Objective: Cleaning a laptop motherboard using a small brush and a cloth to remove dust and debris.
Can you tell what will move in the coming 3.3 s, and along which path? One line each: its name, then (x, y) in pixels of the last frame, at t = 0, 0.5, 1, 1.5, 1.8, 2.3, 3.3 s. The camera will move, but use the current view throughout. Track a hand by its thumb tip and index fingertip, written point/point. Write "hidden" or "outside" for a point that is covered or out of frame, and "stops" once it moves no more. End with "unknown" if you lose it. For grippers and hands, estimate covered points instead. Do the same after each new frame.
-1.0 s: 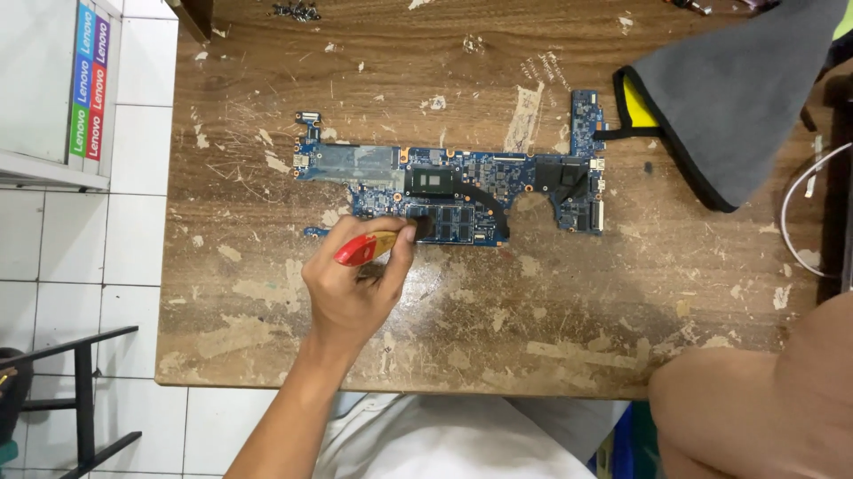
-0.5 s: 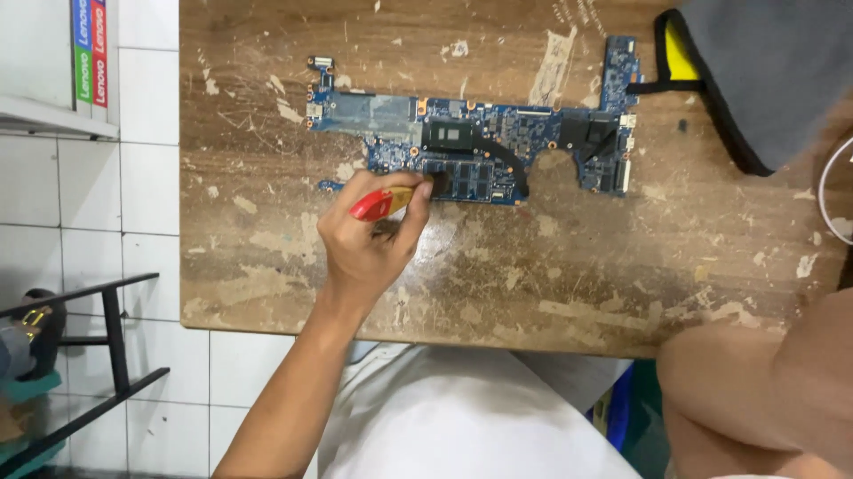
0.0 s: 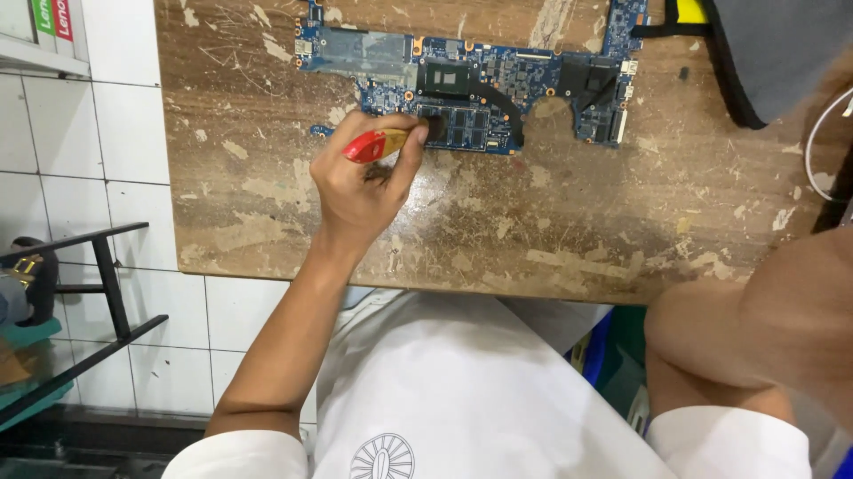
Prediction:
small brush with red-tipped wooden handle: (389, 141) (411, 135) (415, 134) (408, 136) (421, 131) (444, 133) (407, 131)
left hand: (418, 130)/(415, 127) (440, 137)/(427, 136) (443, 129)/(436, 136) (436, 132)/(434, 136) (442, 134)/(441, 138) (467, 136)/(464, 139) (430, 125)/(422, 121)

